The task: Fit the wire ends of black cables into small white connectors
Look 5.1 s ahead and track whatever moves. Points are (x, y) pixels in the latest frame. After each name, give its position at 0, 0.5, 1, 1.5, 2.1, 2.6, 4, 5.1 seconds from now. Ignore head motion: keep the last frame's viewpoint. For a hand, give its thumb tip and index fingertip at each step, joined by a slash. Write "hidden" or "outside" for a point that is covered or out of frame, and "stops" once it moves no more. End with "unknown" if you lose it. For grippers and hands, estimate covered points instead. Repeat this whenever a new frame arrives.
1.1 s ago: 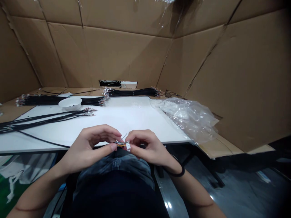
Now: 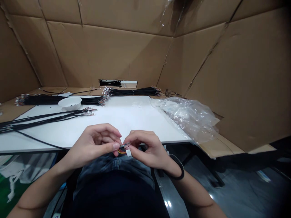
black cable with coloured wire ends and white connector: (64, 148) (65, 146) (67, 143) (69, 142) (69, 146) (68, 149) (69, 147) (70, 146)
left hand: (122, 145)/(121, 139) (123, 151)/(121, 140) (123, 149)/(117, 136) (124, 148)/(118, 137) (125, 151)/(122, 142) (125, 154)/(126, 145) (127, 154)/(123, 143) (127, 151)/(120, 141)
right hand: (126, 147)/(123, 148) (124, 148)/(122, 149) (124, 146)/(125, 150) (129, 141)/(122, 144) (124, 153)/(127, 150) (126, 151)/(127, 152) (122, 155)/(125, 150) (123, 148)/(122, 147)

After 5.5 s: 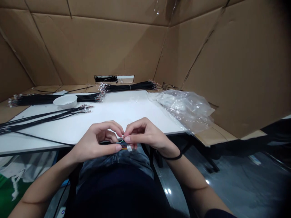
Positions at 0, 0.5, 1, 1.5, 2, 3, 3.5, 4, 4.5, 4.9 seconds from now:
black cable with coloured wire ends and white connector: (65, 144) (68, 140) (62, 146) (60, 147) (58, 148) (57, 149) stops
left hand: (123, 146)/(121, 140) (121, 147)/(126, 147) (117, 131)/(115, 134) (118, 132)/(120, 130) (119, 130)/(117, 137) (119, 130)/(116, 137) (119, 132)/(116, 138) (121, 138)/(116, 138) (121, 135)/(117, 137) (120, 136)/(117, 139)
right hand: (124, 143)/(124, 141) (127, 139)/(125, 138) (124, 135)/(123, 137) (124, 143)/(119, 139) (124, 143)/(118, 140) (125, 141)/(120, 140) (124, 140)/(121, 142) (126, 134)/(125, 138) (124, 137)/(123, 138) (124, 139)/(119, 139)

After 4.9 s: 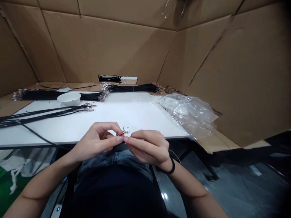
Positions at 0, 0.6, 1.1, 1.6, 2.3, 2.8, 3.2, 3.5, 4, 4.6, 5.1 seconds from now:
left hand: (124, 137)/(121, 140) (126, 137)/(118, 144) (125, 138)/(118, 142) (125, 136)/(120, 140) (126, 140)/(121, 144) (123, 141)/(122, 146) (122, 138)/(121, 141) (121, 140)/(121, 143) (126, 145)/(121, 145) (126, 143)/(118, 144) (122, 136)/(124, 133)
right hand: (128, 141)/(123, 140) (125, 146)/(121, 147) (126, 142)/(124, 143) (126, 139)/(127, 140) (128, 137)/(126, 134) (124, 137)/(128, 138) (126, 140)/(126, 140) (126, 140)/(124, 138) (126, 138)/(125, 137) (128, 139)/(122, 142) (124, 135)/(125, 137)

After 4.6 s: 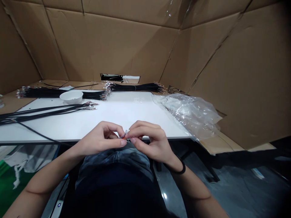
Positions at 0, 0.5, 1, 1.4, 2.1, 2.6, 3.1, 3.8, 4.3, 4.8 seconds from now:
left hand: (128, 142)/(120, 143) (124, 135)/(127, 132) (123, 131)/(128, 132) (125, 132)/(125, 134) (126, 134)/(130, 136) (128, 140)/(126, 141) (128, 142)/(125, 141) (125, 141)/(122, 144) (121, 147)/(117, 150) (120, 148)/(115, 150)
right hand: (131, 138)/(125, 141) (127, 134)/(127, 136) (129, 132)/(128, 133) (129, 133)/(129, 134) (130, 136)/(123, 137) (126, 139)/(125, 141) (127, 139)/(126, 140) (128, 137)/(126, 132) (124, 142)/(124, 138) (122, 142)/(122, 139)

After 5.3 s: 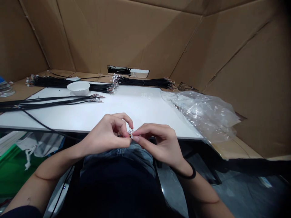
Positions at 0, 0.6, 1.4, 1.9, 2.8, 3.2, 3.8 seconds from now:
black cable with coloured wire ends and white connector: (66, 135) (66, 134) (66, 132) (68, 130) (70, 131) (70, 135) (78, 136)
left hand: (128, 141)/(127, 144) (129, 136)/(129, 142) (130, 134)/(132, 128) (135, 138)/(131, 121) (136, 133)/(131, 128) (136, 136)/(130, 133) (135, 135)/(136, 134)
right hand: (133, 137)/(132, 138) (135, 135)/(132, 136) (136, 133)/(135, 133) (136, 134)/(136, 135) (138, 131)/(133, 130) (138, 136)/(133, 135) (141, 132)/(138, 133)

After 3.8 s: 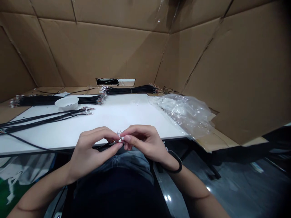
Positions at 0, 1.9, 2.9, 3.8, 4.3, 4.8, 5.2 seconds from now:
left hand: (119, 143)/(120, 142) (116, 144)/(118, 144) (113, 150)/(118, 149) (114, 144)/(119, 145) (115, 145)/(121, 145) (114, 147)/(116, 144) (113, 147)/(116, 141)
right hand: (122, 139)/(120, 140) (121, 138)/(121, 139) (123, 139)/(121, 141) (121, 138)/(123, 145) (121, 138)/(122, 148) (119, 141)/(121, 150) (118, 142)/(120, 150)

